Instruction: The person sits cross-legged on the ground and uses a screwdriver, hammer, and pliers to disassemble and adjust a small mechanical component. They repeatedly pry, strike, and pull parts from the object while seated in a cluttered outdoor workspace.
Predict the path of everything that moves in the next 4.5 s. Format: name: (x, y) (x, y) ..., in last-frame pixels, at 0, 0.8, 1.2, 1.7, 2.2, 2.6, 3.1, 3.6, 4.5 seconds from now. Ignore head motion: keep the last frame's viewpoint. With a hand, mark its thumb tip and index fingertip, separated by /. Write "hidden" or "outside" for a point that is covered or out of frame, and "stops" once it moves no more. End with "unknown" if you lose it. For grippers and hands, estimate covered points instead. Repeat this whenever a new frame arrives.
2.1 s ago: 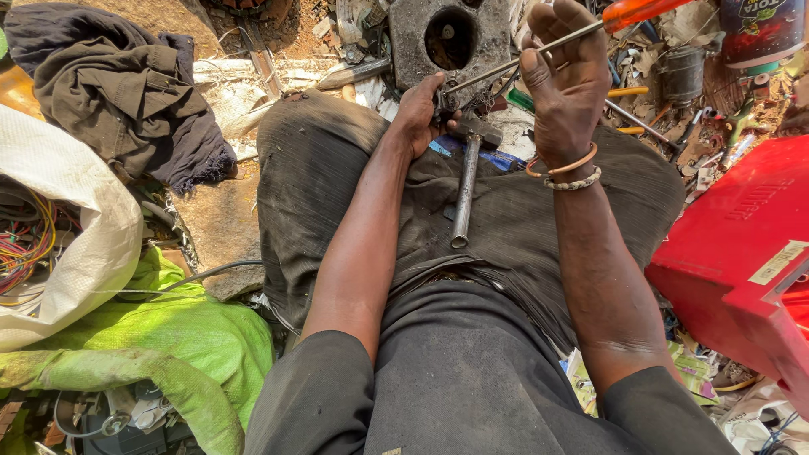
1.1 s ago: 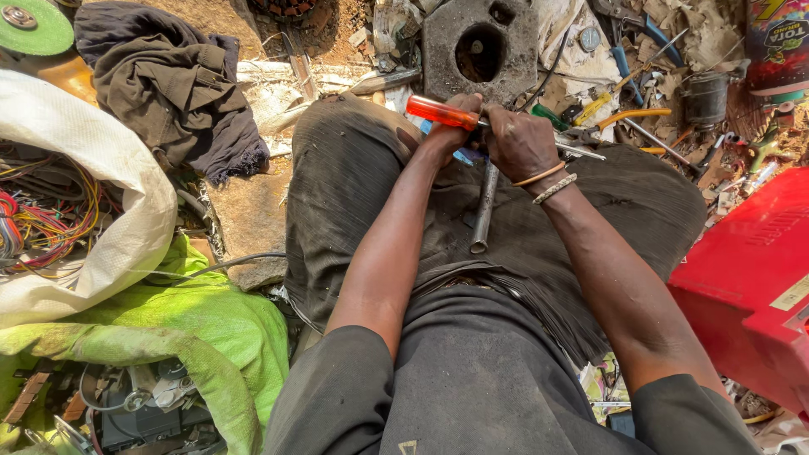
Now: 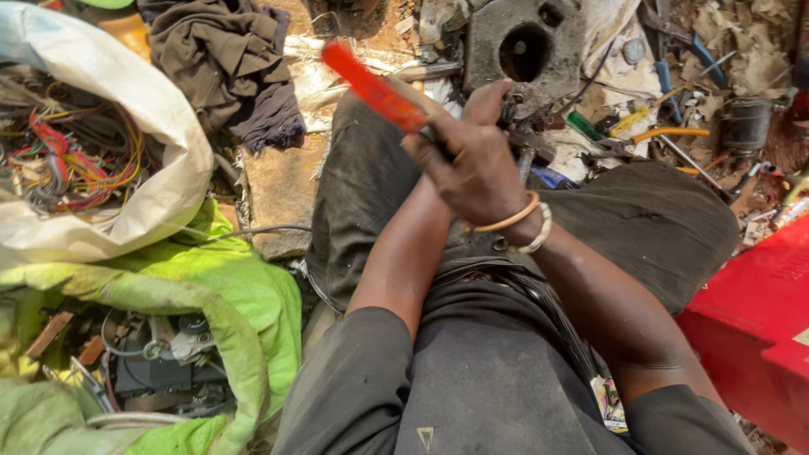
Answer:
long screwdriver with red-orange handle: (436, 136) (560, 98) (555, 100) (621, 114) (578, 171) (542, 207) (535, 205) (537, 204) (560, 211)
small metal mechanical component: (508, 109) (512, 94) (517, 94) (499, 103) (494, 102) (480, 93) (482, 95) (478, 92) (485, 93)
left hand: (505, 84)/(514, 90) (507, 76)/(516, 64) (497, 57)/(515, 69) (500, 58)/(504, 87) (479, 56)/(496, 86) (448, 57)/(480, 79) (453, 58)/(481, 80) (452, 57)/(476, 78) (468, 59)/(492, 83)
right hand: (415, 144)/(422, 144) (540, 84)/(536, 111) (522, 98)/(536, 99) (610, 107)/(618, 93) (571, 232)/(580, 201) (552, 255)/(567, 229) (543, 255)/(559, 230) (549, 255)/(565, 228) (593, 238)/(572, 230)

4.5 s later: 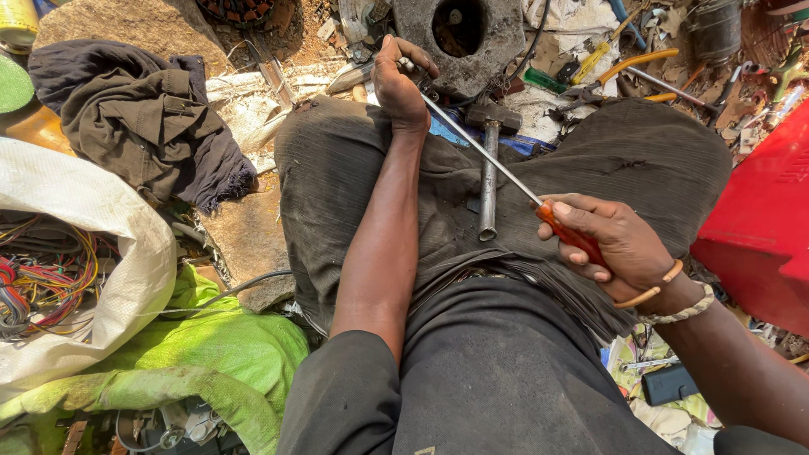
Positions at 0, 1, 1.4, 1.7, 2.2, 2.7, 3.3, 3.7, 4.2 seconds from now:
long screwdriver with red-orange handle: (521, 186) (532, 158) (534, 159) (533, 141) (538, 156) (536, 153) (530, 126) (552, 92) (553, 87)
small metal mechanical component: (415, 76) (402, 76) (404, 85) (403, 64) (410, 79) (403, 88) (395, 84) (405, 71) (419, 71)
left hand: (385, 45)/(419, 63) (373, 50)/(408, 66) (372, 57)/(405, 74) (371, 40)/(407, 57) (377, 47)/(411, 64) (373, 65)/(407, 79) (361, 62)/(397, 74) (382, 58)/(409, 59) (393, 51)/(419, 58)
right hand: (560, 208)/(539, 201) (565, 179)/(555, 170) (564, 193)/(560, 156) (569, 165)/(560, 154) (562, 162)/(548, 160) (565, 163)/(548, 167) (560, 152)/(553, 125) (614, 94)/(601, 89) (612, 108)/(611, 80)

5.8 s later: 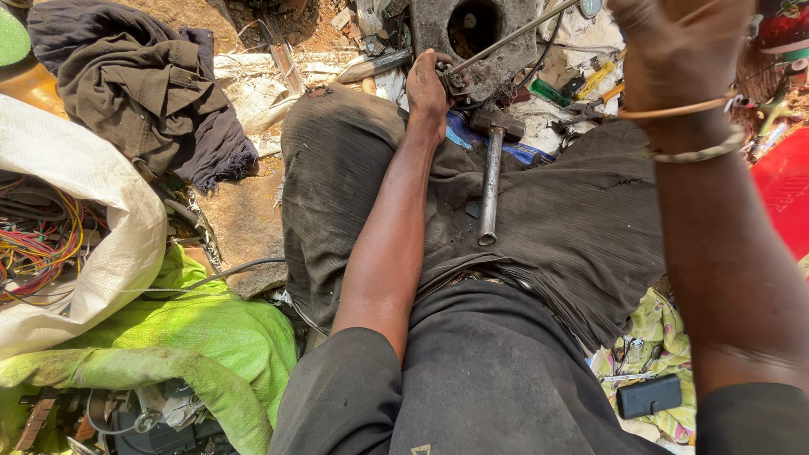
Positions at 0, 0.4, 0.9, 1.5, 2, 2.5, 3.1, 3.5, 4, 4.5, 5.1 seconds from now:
long screwdriver with red-orange handle: hidden (556, 9) (567, 10) (570, 11) outside (568, 5) (498, 76) (484, 80) (484, 74) (372, 167) (652, 125)
small metal mechanical component: (450, 80) (452, 82) (453, 78) (452, 79) (452, 75) (452, 74) (456, 79) (459, 76) (457, 81) (444, 69) (445, 59)
left hand: (426, 51)/(449, 61) (426, 51)/(446, 59) (427, 53)/(447, 58) (428, 52)/(448, 59) (429, 53)/(449, 59) (428, 50)/(448, 58) (433, 47)/(452, 55) (437, 49)/(456, 60) (432, 44)/(454, 49) (418, 44)/(428, 44) (465, 77)/(444, 40)

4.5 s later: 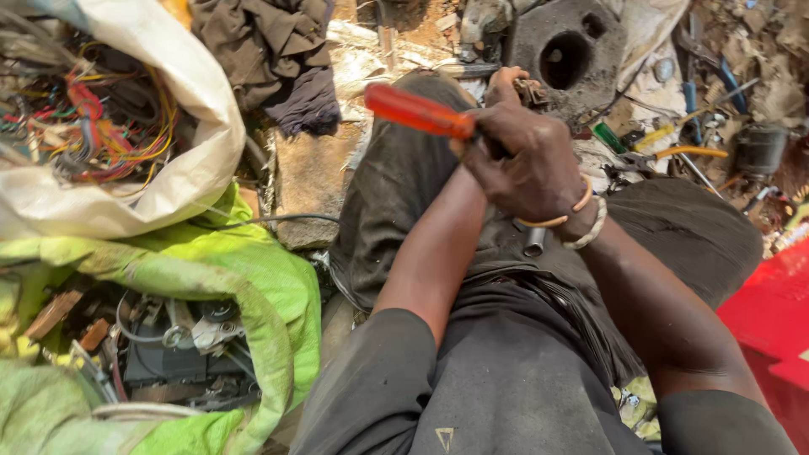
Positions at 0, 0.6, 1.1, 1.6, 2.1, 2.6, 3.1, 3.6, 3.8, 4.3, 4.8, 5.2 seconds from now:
long screwdriver with red-orange handle: (487, 133) (702, 200) (690, 203) stops
small metal mechanical component: (531, 92) (544, 81) (573, 101) (562, 99) (553, 104) (559, 109) (554, 105) (576, 106) (594, 125) (598, 136) (580, 136) (557, 92)
hammer with steel pipe handle: (536, 238) (536, 238) (557, 199) (556, 196) (592, 134) (607, 139) (590, 143) (565, 212) (547, 206) stops
left hand: (515, 64)/(523, 67) (550, 103)/(541, 66) (565, 120)/(572, 83) (547, 123)/(557, 79) (543, 127)/(555, 82) (542, 126)/(557, 81) (540, 127)/(553, 83) (566, 132)/(575, 87) (582, 145)/(604, 104) (604, 115)/(578, 133) (587, 108)/(563, 118) (566, 98)/(553, 79)
right hand: (471, 143)/(469, 124) (693, 193)/(690, 186) (539, 195)/(573, 186) (547, 183)/(544, 188) (579, 148)/(622, 119) (583, 153)/(625, 123) (576, 159)/(616, 129) (577, 188)/(576, 179) (600, 152)/(595, 141) (596, 148)/(587, 146) (577, 152)/(579, 144) (545, 209)/(553, 200)

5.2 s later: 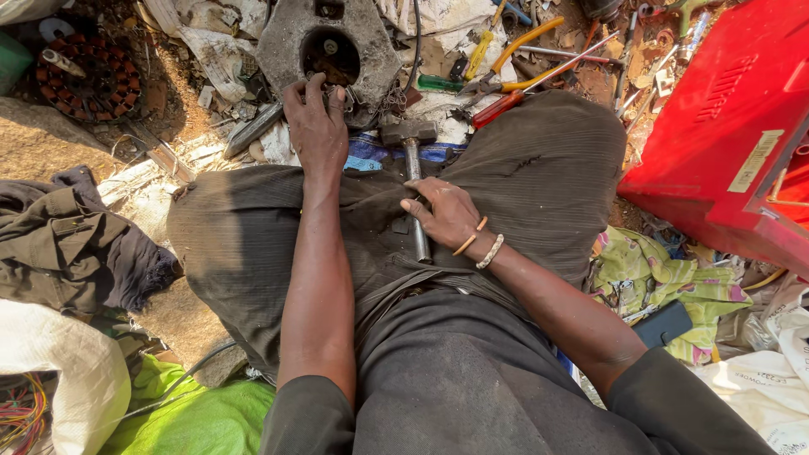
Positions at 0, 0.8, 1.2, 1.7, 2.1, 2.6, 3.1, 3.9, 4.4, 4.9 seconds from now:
flat steel chisel bar: (166, 159) (166, 159) (166, 159) (143, 144) (118, 181) (120, 76) (179, 63) (301, 42) (320, 33) (349, 45)
left hand: (346, 91)/(326, 77) (355, 114)/(315, 83) (293, 104)/(275, 90) (176, 162)/(155, 175) (121, 172)/(118, 187) (148, 107)/(141, 110) (210, 89)/(189, 70) (316, 63)/(273, 4) (344, 59)/(327, 32) (363, 75)/(341, 36)
right hand: (402, 206)/(408, 186) (454, 79)/(449, 62) (440, 109)/(450, 101) (406, 253)/(409, 197) (407, 249)/(407, 198) (408, 250)/(408, 202) (408, 249)/(409, 195) (412, 183)/(412, 184) (404, 178)/(405, 176) (407, 170)/(402, 170)

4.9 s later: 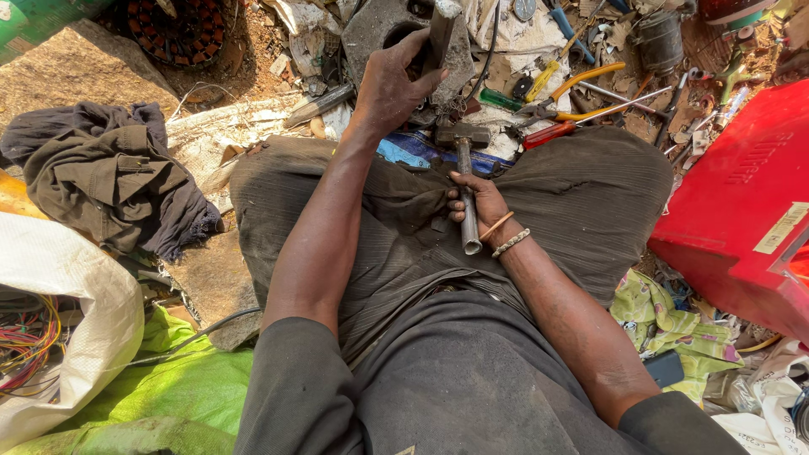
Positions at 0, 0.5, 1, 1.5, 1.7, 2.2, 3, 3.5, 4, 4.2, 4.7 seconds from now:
small metal mechanical component: (413, 100) (413, 100) (413, 100) (413, 100) (413, 100) (413, 100) (413, 84) (404, 106) (414, 86) (419, 106) (445, 132)
hammer with steel pipe handle: (466, 179) (467, 181) (546, 151) (537, 135) (544, 136) (462, 195) stops
flat steel chisel bar: (437, 44) (455, 64) (457, 76) (445, 71) (415, 46) (280, 97) (285, 89) stops
small metal fragment: hidden hidden hidden hidden hidden hidden (480, 170) (483, 157) (290, 427) hidden hidden
left hand: (447, 75)/(436, 34) (450, 91)/(449, 49) (448, 99)/(451, 60) (441, 93)/(444, 60) (430, 71)/(425, 40) (345, 74)/(332, 39) (418, 104)/(412, 63) (418, 123)/(396, 94) (428, 97)/(404, 60) (433, 122)/(415, 76) (448, 142)/(447, 104)
right hand: (458, 175)/(452, 174) (461, 174)/(454, 177) (517, 181)/(534, 152) (512, 177)/(542, 124) (525, 177)/(535, 146) (468, 184)/(478, 187) (484, 172)/(477, 141) (495, 157)/(486, 135) (372, 380)/(343, 322) (439, 213)/(431, 173) (456, 147)/(458, 126)

